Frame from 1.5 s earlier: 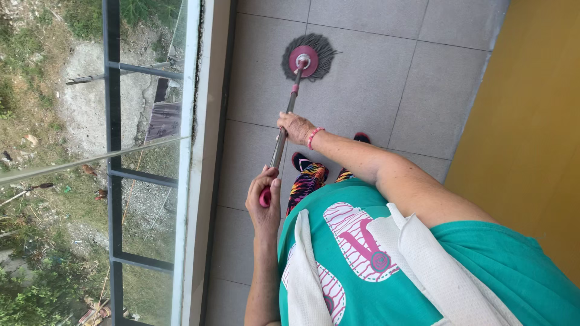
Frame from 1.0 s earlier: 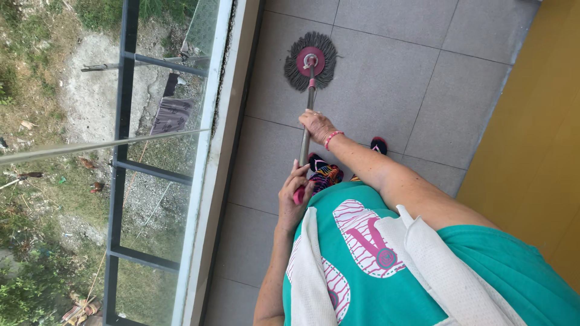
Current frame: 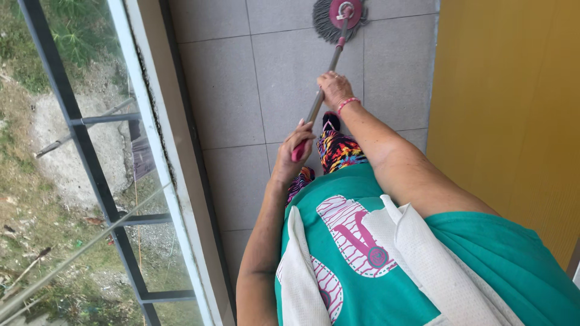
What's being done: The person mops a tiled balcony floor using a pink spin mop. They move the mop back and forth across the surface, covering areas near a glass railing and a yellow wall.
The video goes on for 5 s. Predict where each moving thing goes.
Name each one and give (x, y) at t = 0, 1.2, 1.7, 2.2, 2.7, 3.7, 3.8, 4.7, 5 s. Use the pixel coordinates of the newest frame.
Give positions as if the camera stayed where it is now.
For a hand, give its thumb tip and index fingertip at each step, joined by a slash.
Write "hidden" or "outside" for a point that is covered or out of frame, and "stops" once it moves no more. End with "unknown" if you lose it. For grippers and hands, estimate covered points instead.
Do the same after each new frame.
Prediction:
pink spin mop: (334, 59) (346, 18) (309, 45) (283, 7) (298, 38) outside outside outside outside
left hand: (311, 142)/(312, 136) (304, 72)/(321, 38) (349, 114)/(349, 110) (318, 72)/(322, 70) (337, 114)/(339, 109) (280, 58)/(287, 44) (286, 64)/(295, 55) (307, 26)/(312, 10) (295, 14)/outside
right hand: (321, 89)/(321, 85) (341, 75)/(341, 70) (356, 126)/(356, 112) (320, 92)/(322, 69) (347, 136)/(351, 122) (285, 76)/(289, 53) (297, 92)/(301, 69) (323, 37)/(322, 19) (307, 14)/outside

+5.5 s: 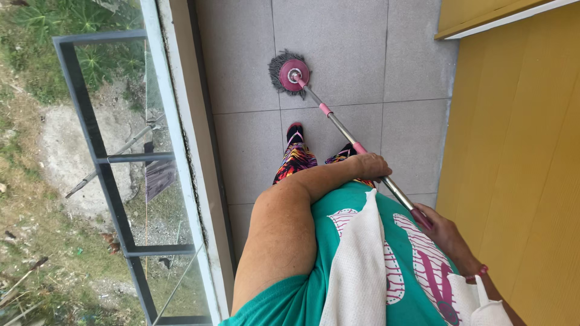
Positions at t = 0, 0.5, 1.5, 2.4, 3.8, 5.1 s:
pink spin mop: (340, 127) (285, 62) (253, 106) (327, 53) (461, 44) (354, 71)
left hand: (380, 183)/(382, 177) (322, 107)/(325, 98) (310, 104)/(304, 108) (355, 97)/(359, 90) (404, 139)/(425, 117) (370, 123)/(376, 112)
right hand: (411, 222)/(412, 202) (341, 142)/(343, 124) (328, 129)/(329, 120) (375, 136)/(380, 122) (451, 122)/(453, 119) (393, 159)/(397, 149)

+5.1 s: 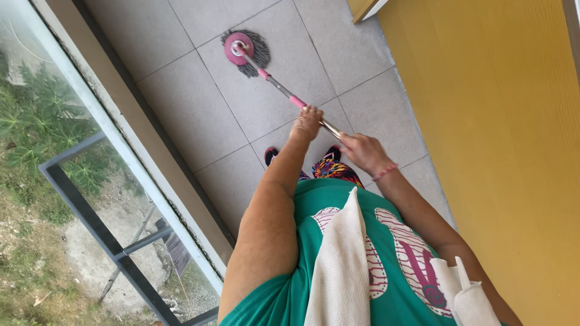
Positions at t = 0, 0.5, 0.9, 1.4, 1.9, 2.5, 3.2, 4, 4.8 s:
pink spin mop: (279, 87) (293, 107) (307, 136) (234, 104) (273, 120) (263, 123) (280, 121) (228, 102) (265, 104)
left hand: (320, 123)/(320, 111) (348, 147)/(346, 146) (364, 176)/(365, 171) (289, 121)/(289, 116) (337, 151)/(337, 148) (323, 153)/(321, 147) (350, 155)/(345, 148) (281, 121)/(281, 115) (328, 149)/(328, 143)
right hand: (342, 149)/(342, 138) (377, 183)/(379, 169) (389, 206)/(387, 186) (310, 135)/(305, 125) (358, 178)/(361, 168) (336, 169)/(336, 163) (372, 174)/(370, 157) (299, 138)/(297, 129) (340, 167)/(339, 151)

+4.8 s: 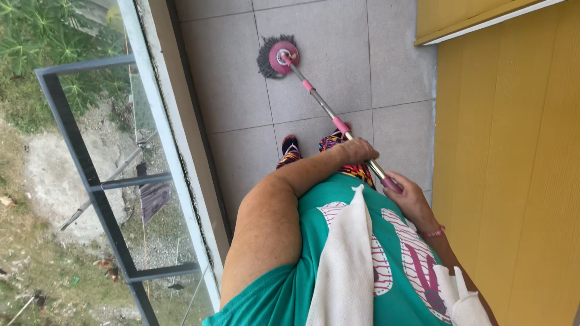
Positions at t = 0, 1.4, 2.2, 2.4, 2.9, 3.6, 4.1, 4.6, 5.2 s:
pink spin mop: (324, 105) (393, 82) outside (366, 22) outside outside (433, 28) outside outside
left hand: (366, 166)/(368, 160) (417, 152)/(418, 145) (375, 90)/(380, 85) (383, 115)/(390, 112) (387, 57)/(398, 51) (348, 23)/(354, 12) (346, 42)/(356, 30) (433, 30)/(446, 32) outside
right hand: (384, 189)/(385, 174) (440, 178)/(442, 163) (386, 101)/(397, 83) (395, 138)/(407, 120) (393, 86)/(403, 78) outside (435, 138)/(445, 128) (469, 72)/(474, 58) outside

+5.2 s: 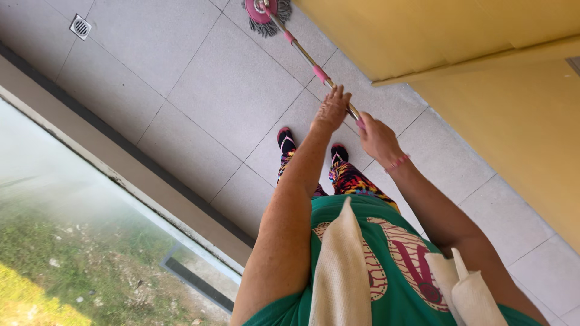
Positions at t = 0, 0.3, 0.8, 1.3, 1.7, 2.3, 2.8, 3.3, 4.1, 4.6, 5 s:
pink spin mop: (304, 54) (340, 95) (285, 57) (250, 41) (294, 95) (249, 39) (259, 58) (326, 129) (240, 97) (219, 98) (285, 123)
left hand: (344, 108)/(347, 94) (384, 149)/(382, 140) (326, 105)/(327, 102) (308, 88)/(311, 84) (346, 149)/(346, 144) (296, 91)/(298, 76) (309, 99)/(312, 91) (394, 167)/(390, 163) (298, 118)/(298, 113) (282, 103)/(278, 101) (364, 130)/(356, 133)
right hand: (359, 129)/(362, 113) (408, 186)/(413, 169) (339, 131)/(344, 119) (321, 120)/(323, 101) (359, 182)/(364, 162) (301, 108)/(307, 103) (331, 129)/(332, 113) (423, 197)/(425, 179) (313, 137)/(312, 124) (293, 129)/(287, 112) (384, 162)/(384, 142)

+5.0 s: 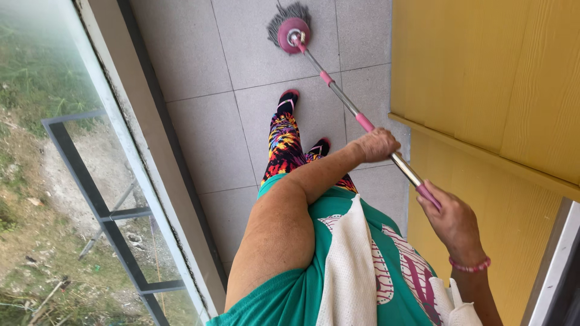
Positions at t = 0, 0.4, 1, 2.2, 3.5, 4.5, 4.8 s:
pink spin mop: (344, 99) (315, 80) outside outside (169, 44) outside outside
left hand: (397, 156)/(387, 153) (360, 130)/(357, 128) outside outside (219, 12)/(217, 25) outside outside
right hand: (419, 200)/(427, 184) (385, 171)/(389, 157) outside outside outside outside outside

